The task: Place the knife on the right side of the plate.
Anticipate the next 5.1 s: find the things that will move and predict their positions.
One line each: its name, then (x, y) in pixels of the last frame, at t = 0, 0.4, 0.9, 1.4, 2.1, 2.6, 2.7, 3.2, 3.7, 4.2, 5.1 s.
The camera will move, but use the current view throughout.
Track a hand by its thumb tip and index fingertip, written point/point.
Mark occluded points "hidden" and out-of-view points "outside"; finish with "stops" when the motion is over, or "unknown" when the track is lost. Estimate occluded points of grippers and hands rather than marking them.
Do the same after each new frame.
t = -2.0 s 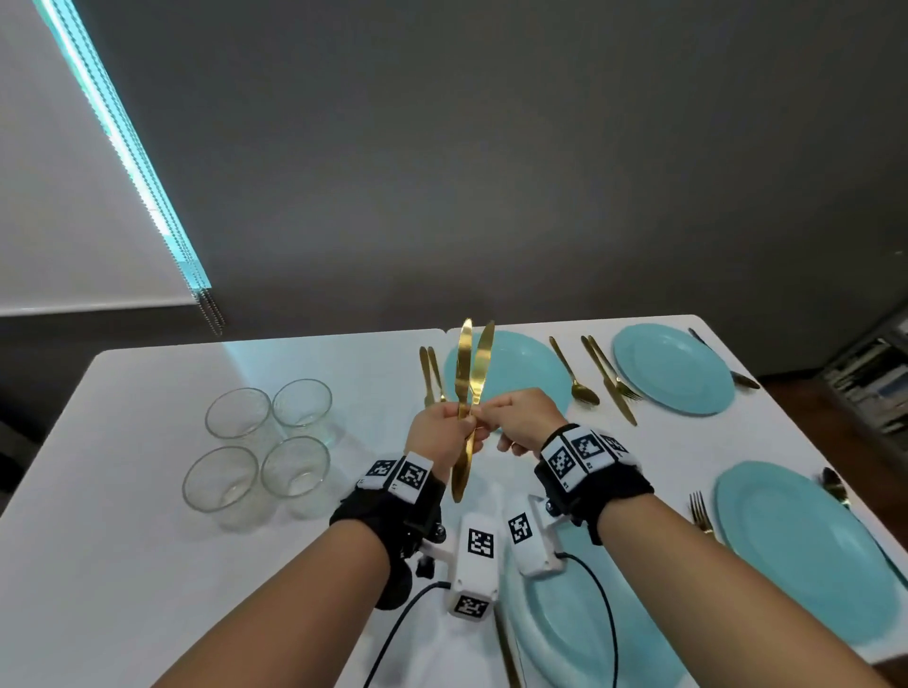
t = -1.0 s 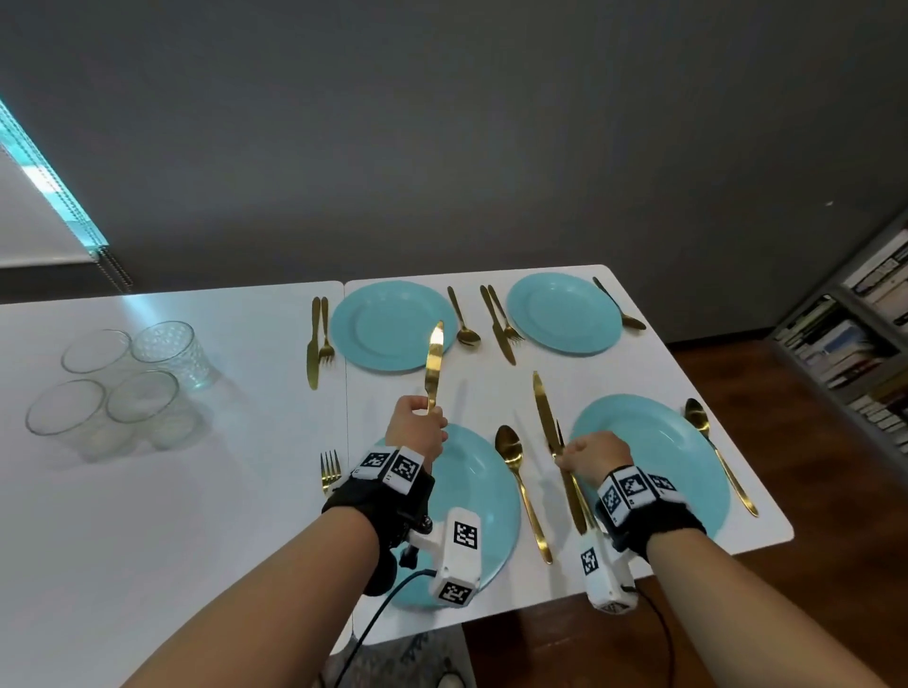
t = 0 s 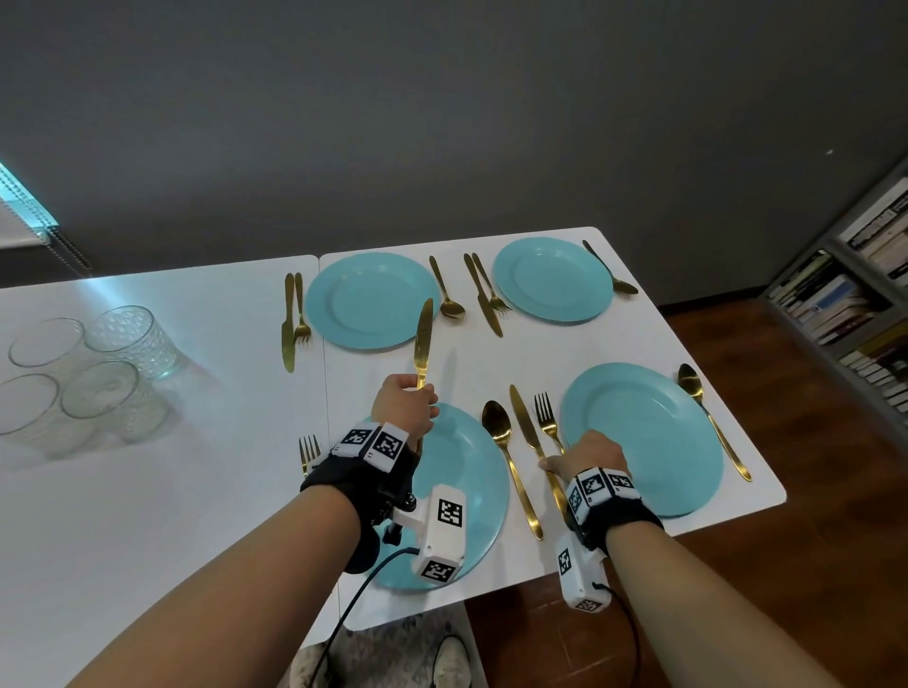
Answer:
gold knife: (421, 369) (420, 372) (423, 373) (426, 380) (346, 414) (302, 502) (306, 508) (305, 513) stops
left hand: (427, 384)/(422, 378) (426, 387)/(421, 381) (427, 387)/(424, 381) (428, 394)/(428, 387) (347, 433)/(349, 431) (232, 476)/(250, 461) (223, 477)/(240, 467) (217, 481)/(226, 476) (219, 483)/(207, 480) stops
right hand: (540, 463)/(576, 459) (545, 462)/(581, 461) (546, 461)/(585, 460) (539, 442)/(578, 450) (337, 444)/(340, 443) (289, 526)/(294, 523) (293, 533)/(305, 530) (287, 540)/(316, 535) (294, 537)/(320, 536) stops

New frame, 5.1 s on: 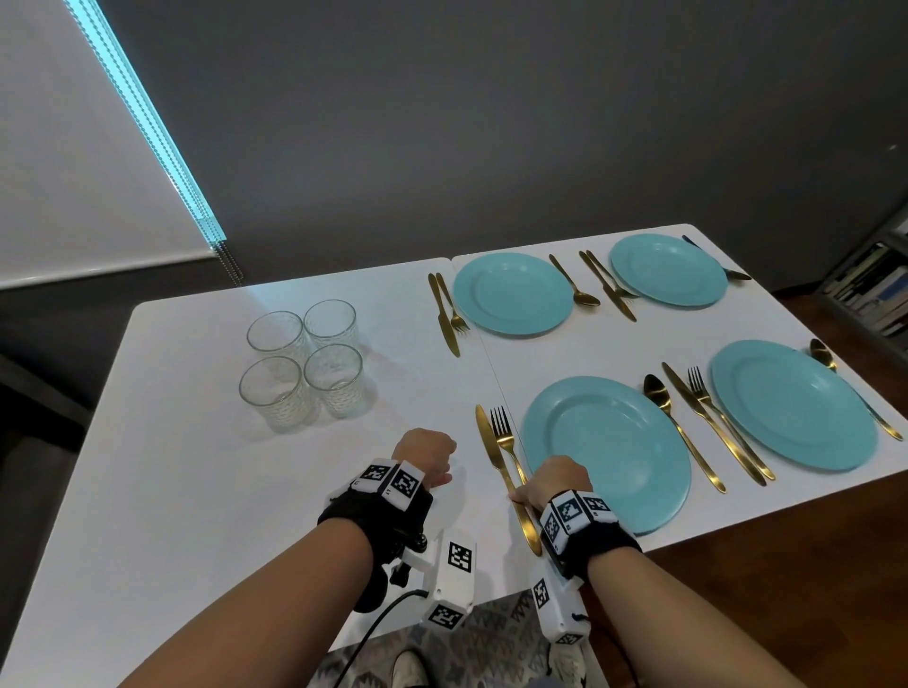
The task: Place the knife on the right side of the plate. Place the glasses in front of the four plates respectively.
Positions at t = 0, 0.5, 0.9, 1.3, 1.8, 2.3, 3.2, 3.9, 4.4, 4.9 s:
gold knife: (506, 477) (491, 442) stops
clear textured glass: (277, 392) (277, 392) (277, 392) (275, 386) (271, 381) (386, 320) (599, 280) (624, 284) (641, 289) (675, 294)
clear textured glass: (338, 379) (338, 379) (338, 379) (339, 376) (345, 376) (493, 293) (768, 299) (781, 307) (786, 301) (786, 301)
left hand: (451, 446)/(453, 438) (393, 420)/(395, 413) (315, 408)/(267, 428) (311, 407)/(245, 391) (304, 395)/(275, 391) (418, 338)/(381, 323) (624, 300)/(573, 287) (660, 301)/(600, 296) (665, 312)/(625, 292) (692, 328)/(644, 285)
right hand: (504, 492)/(539, 489) (439, 396)/(460, 396) (346, 418)/(381, 361) (329, 415)/(360, 362) (337, 411)/(358, 367) (477, 317)/(505, 289) (739, 310)/(781, 310) (751, 312)/(794, 314) (754, 290)/(818, 259) (666, 323)/(665, 293)

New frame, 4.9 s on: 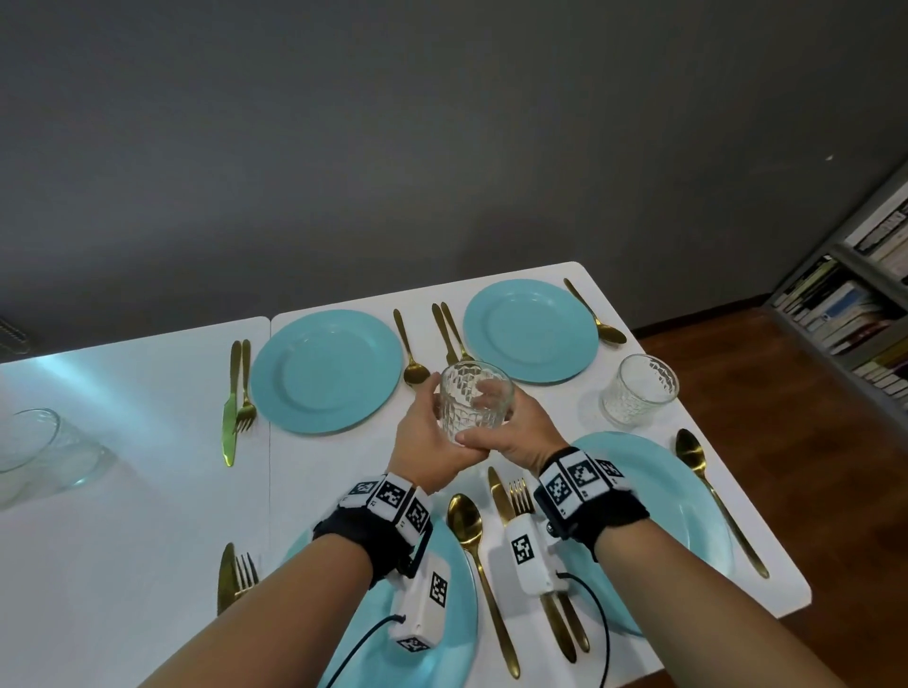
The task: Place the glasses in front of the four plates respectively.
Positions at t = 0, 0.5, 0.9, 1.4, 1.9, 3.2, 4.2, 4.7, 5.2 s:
clear textured glass: (474, 400) (523, 409) (518, 413) (530, 416) hidden (547, 416) stops
clear textured glass: outside outside outside outside outside outside (205, 471) (251, 472) (265, 470)
clear textured glass: (36, 448) (36, 448) (36, 448) (36, 448) (36, 448) (44, 444) (413, 431) (428, 434) (432, 440)
left hand: (491, 449)/(447, 380) (455, 437)/(419, 395) (450, 440)/(417, 402) (439, 443)/(402, 405) (299, 427)/(283, 410) (5, 488)/outside (245, 498)/(207, 464) (285, 502)/(249, 469) (297, 501)/(263, 468)
right hand: (458, 441)/(476, 389) (500, 436)/(532, 393) (493, 440)/(530, 398) (504, 452)/(559, 393) (329, 402)/(354, 355) (36, 489)/(92, 429) (392, 459)/(443, 416) (406, 463)/(454, 423) (405, 474)/(461, 430)

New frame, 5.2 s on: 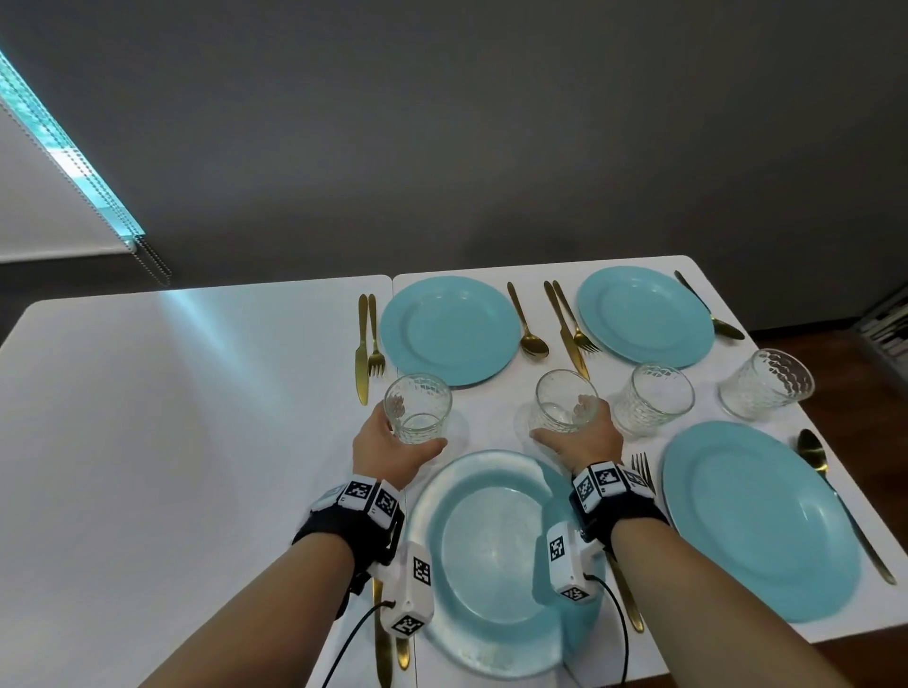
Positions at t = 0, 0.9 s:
clear textured glass: (417, 409) (439, 412)
left hand: (443, 441)/(408, 408) (461, 446)/(420, 411)
right hand: (533, 433)/(583, 401) (552, 454)/(609, 394)

